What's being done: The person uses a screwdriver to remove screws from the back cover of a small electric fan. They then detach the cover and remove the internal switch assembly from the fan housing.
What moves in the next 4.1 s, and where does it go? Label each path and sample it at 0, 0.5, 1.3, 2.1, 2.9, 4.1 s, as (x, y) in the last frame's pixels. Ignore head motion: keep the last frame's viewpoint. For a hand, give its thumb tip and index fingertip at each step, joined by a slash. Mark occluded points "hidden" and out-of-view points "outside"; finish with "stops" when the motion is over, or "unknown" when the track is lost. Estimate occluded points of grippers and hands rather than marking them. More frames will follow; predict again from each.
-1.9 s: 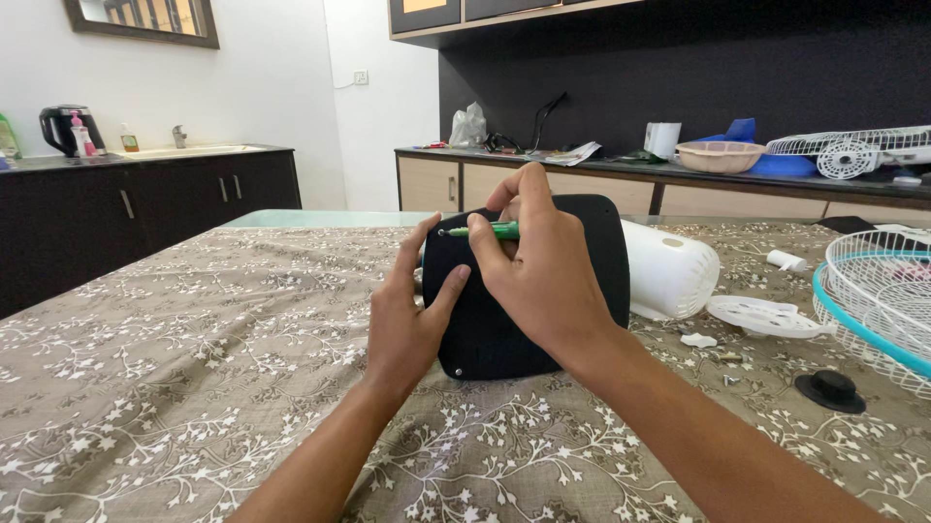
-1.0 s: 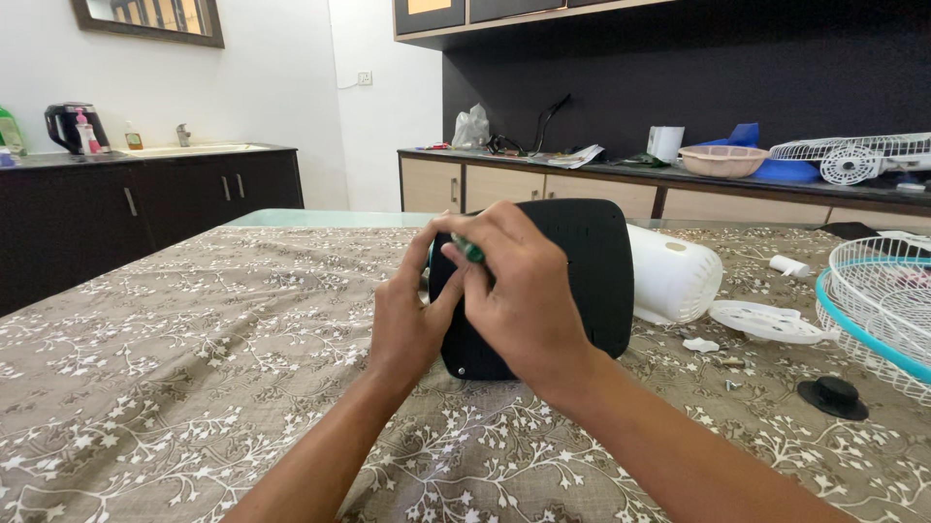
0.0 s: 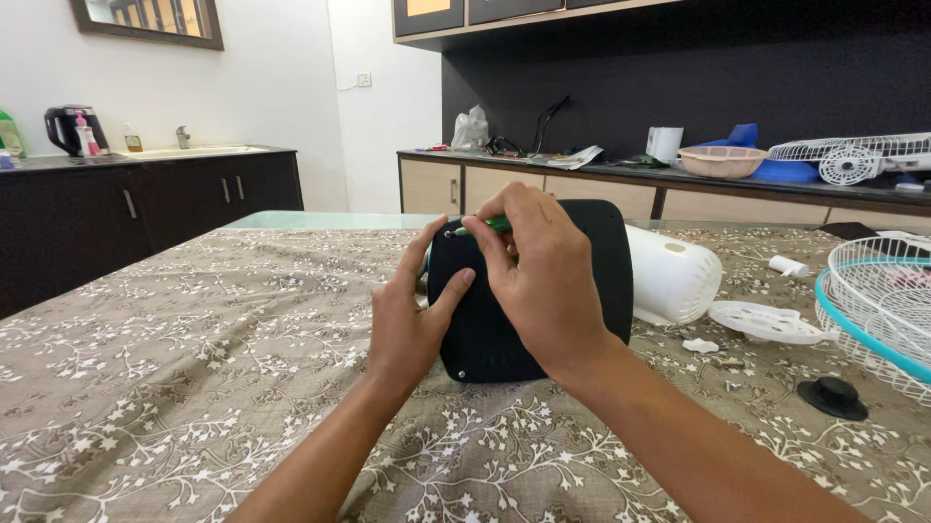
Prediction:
green-handled screwdriver: (489, 225) (491, 232) (495, 242) (464, 239) (488, 235) (480, 238)
right hand: (467, 222)/(493, 220) (451, 236)/(454, 226) (470, 237)/(486, 229) (455, 237)/(466, 237) (469, 217)/(491, 221) (457, 243)/(478, 234)

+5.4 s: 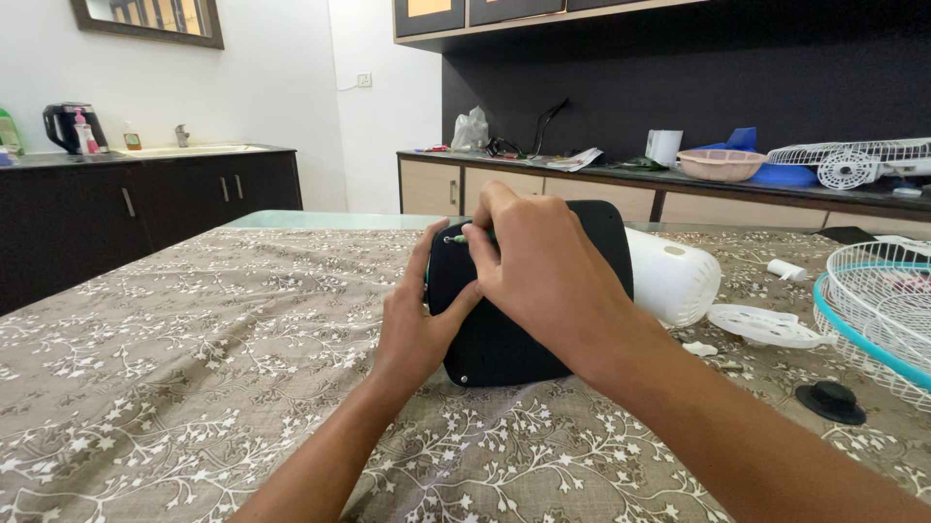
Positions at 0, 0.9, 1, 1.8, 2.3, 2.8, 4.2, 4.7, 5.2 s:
green-handled screwdriver: (471, 238) (482, 238) stops
left hand: (483, 288)/(442, 217) (483, 288)/(442, 216) (480, 289)/(441, 217) (453, 259)/(447, 220) (447, 251)/(440, 233) stops
right hand: (468, 233)/(484, 225) (467, 244)/(478, 231) (471, 247)/(474, 229) (472, 255)/(472, 243) (466, 246)/(479, 236) (474, 237)/(495, 241) (473, 243)/(486, 242) (482, 241)/(498, 252) (466, 254)/(460, 219)

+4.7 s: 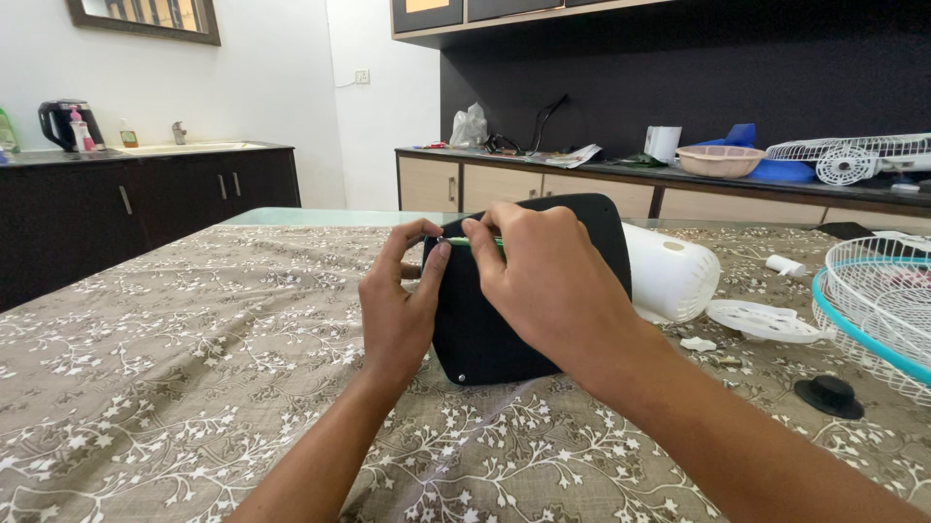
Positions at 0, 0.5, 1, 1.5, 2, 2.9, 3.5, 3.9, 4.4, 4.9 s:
green-handled screwdriver: (487, 243) (480, 240) (486, 252) (483, 254) (479, 269) (573, 252) (752, 319) (747, 324) (743, 325) (633, 296)
small silver screw: (441, 240) (441, 237) (440, 239) (439, 235) (427, 233) (524, 291) (727, 362) (727, 368) hidden hidden
left hand: (445, 249)/(438, 232) (447, 249)/(440, 232) (445, 249)/(438, 234) (447, 245)/(432, 232) (433, 235)/(417, 238) (528, 300)/(512, 296) (461, 253)/(447, 273) (402, 240)/(404, 280) (400, 245)/(403, 285) (478, 284)/(454, 269)
right hand: (479, 237)/(495, 247) (462, 249)/(456, 214) (495, 272)/(493, 254) (481, 260)/(480, 242) (488, 279)/(466, 246) (533, 291)/(530, 300) (744, 367)/(753, 361) (743, 372)/(752, 365) (734, 360)/(754, 366) (621, 327)/(645, 341)

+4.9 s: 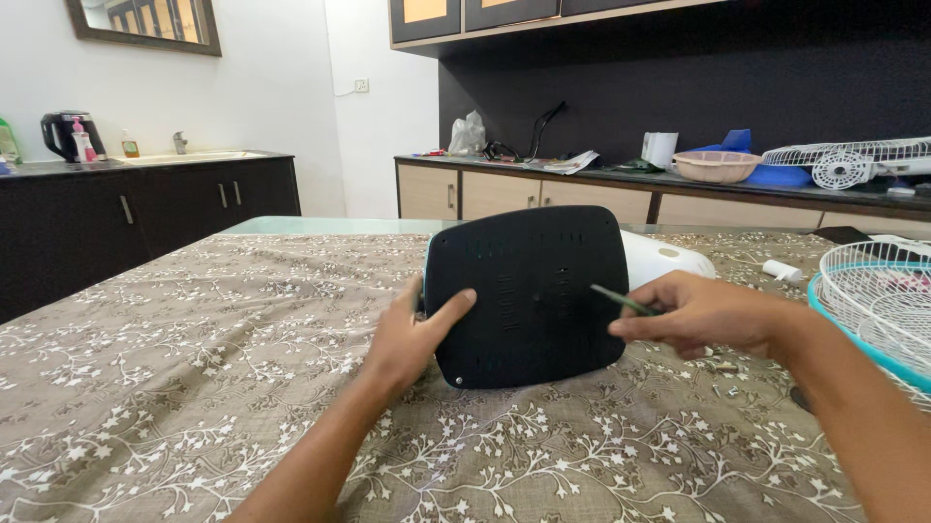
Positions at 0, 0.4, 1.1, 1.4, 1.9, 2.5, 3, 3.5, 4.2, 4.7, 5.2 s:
green-handled screwdriver: (628, 302) (644, 330) (673, 279) (633, 268) (501, 324) (508, 356) (515, 382) (498, 383) (492, 389) (491, 388) (488, 380)
fan body with black base cover: (529, 298) (528, 296) (498, 253) (505, 254) (451, 207) (482, 235) (510, 262) (535, 280) stops
left hand: (475, 291)/(452, 276) (475, 312)/(430, 269) (446, 281)/(414, 272) (457, 282)/(432, 268) (445, 277)/(411, 260) (456, 299)/(420, 268) (469, 318)/(431, 274) (479, 319)/(450, 280) stops
right hand: (617, 333)/(641, 346) (636, 353)/(650, 365) (666, 291)/(660, 285) (625, 281)/(633, 285) (511, 340)/(507, 316) (511, 370)/(516, 349) (527, 405)/(531, 391) (500, 395)/(511, 386) (495, 398)/(499, 409) (499, 390)/(501, 405) (500, 392)/(488, 391)

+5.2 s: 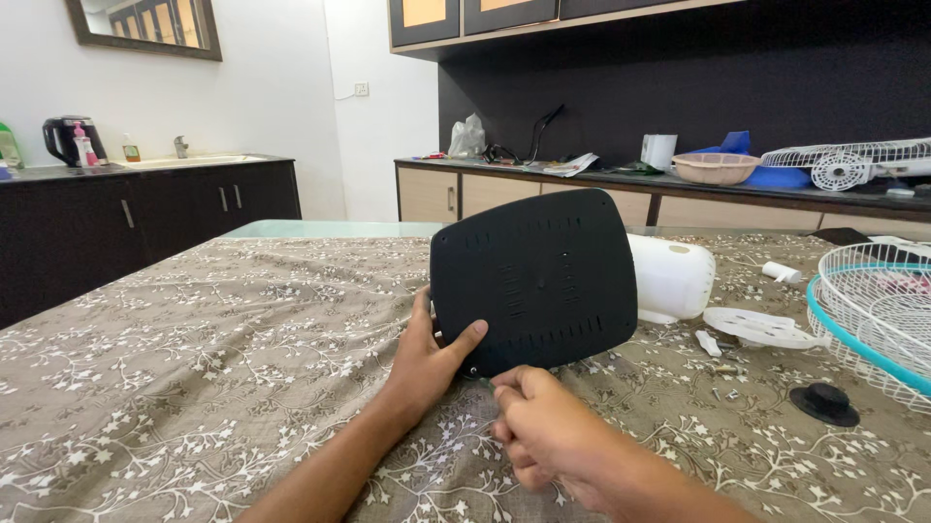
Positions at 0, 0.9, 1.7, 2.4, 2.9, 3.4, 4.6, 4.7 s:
green-handled screwdriver: (489, 381) (492, 382) (504, 385) (512, 384) (497, 385) (498, 381) (505, 389) (504, 390)
right hand: (500, 393)/(488, 392) (508, 396)/(499, 395) (493, 393)/(485, 377) (481, 377)/(497, 361) (485, 399)/(492, 392) (493, 380)/(514, 398) (496, 402)/(498, 386) (493, 403)/(485, 383)

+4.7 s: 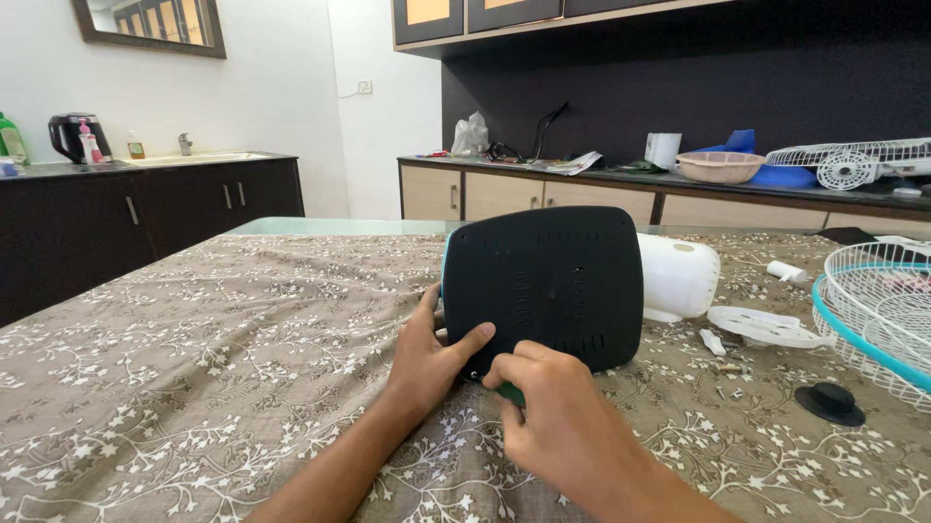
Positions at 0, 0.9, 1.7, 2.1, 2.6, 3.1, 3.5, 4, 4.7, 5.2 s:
green-handled screwdriver: (508, 389) (505, 382) (517, 384) (492, 381) (503, 378) (508, 377) (512, 379) (511, 373) stops
right hand: (497, 403)/(488, 382) (475, 395)/(493, 363) (506, 381)/(524, 401) (496, 390)/(494, 380) (494, 369)/(508, 371) (501, 392)/(494, 361) (505, 390)/(501, 371) (518, 392)/(515, 391) (479, 380)/(481, 368) (478, 374)/(486, 383)

